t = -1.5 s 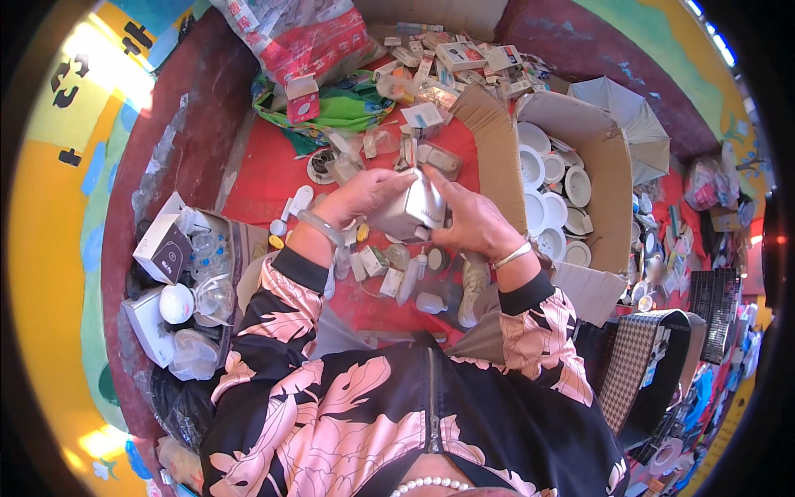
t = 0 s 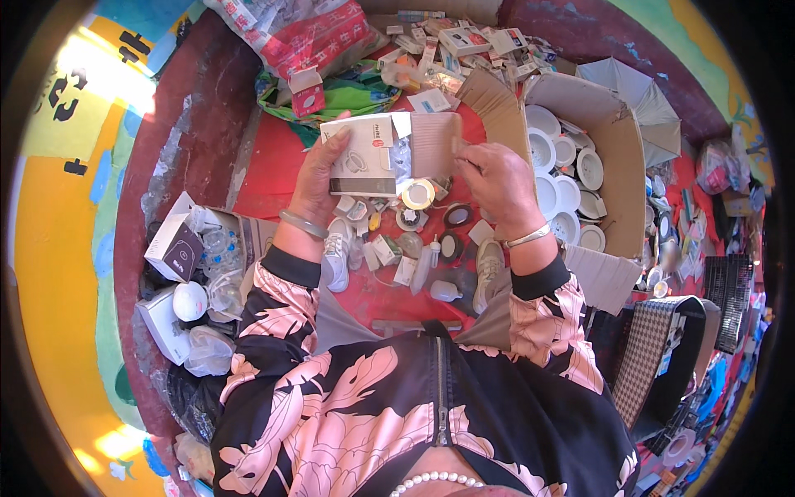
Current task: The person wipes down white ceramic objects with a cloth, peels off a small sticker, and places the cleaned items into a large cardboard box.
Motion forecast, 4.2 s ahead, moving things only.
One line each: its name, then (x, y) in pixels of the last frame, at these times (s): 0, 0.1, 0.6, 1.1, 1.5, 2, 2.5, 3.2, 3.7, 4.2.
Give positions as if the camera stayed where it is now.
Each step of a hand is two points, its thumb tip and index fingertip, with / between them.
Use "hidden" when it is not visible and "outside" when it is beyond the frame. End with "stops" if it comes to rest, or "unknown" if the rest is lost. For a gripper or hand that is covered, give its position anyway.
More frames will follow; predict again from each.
small white product carton: (363, 155) (370, 153) (403, 166) (401, 155) (406, 158) (339, 121) (371, 136) (386, 144) (372, 140) (392, 159)
plastic-wrapped white downlight with orange clips: (401, 157) (405, 155) (426, 147) (449, 139) (457, 139) (508, 123) (494, 129) (558, 137) (545, 147) (566, 156)
grey wiping cloth: hidden hidden hidden hidden (454, 206) (502, 186) (497, 197) (519, 206) (513, 210) (522, 212)
left hand: (345, 133)/(354, 117) (352, 135)/(348, 114) (386, 142)/(380, 124) (375, 128)/(369, 114) (378, 131)/(378, 117) (304, 115)/(323, 108) (328, 117)/(348, 112) (341, 122)/(368, 121) (323, 119)/(354, 107) (362, 133)/(378, 134)
right hand: (462, 163)/(459, 155) (454, 170)/(451, 161) (430, 169)/(431, 169) (441, 160)/(448, 169) (447, 161)/(456, 173) (519, 143)/(518, 143) (530, 138)/(512, 124) (566, 165)/(542, 145) (570, 179)/(539, 155) (561, 196)/(539, 175)

